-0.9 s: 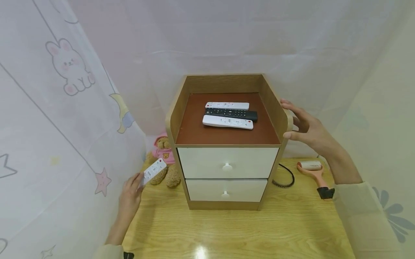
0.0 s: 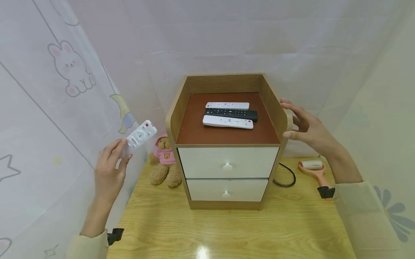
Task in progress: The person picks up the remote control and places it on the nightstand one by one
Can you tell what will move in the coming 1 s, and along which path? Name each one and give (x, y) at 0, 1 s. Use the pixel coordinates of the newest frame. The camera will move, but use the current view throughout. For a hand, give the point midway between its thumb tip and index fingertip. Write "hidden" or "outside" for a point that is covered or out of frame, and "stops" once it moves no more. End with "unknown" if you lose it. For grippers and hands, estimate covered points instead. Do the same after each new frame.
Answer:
white remote control with red button: (139, 137) (171, 106)
left hand: (123, 149) (146, 116)

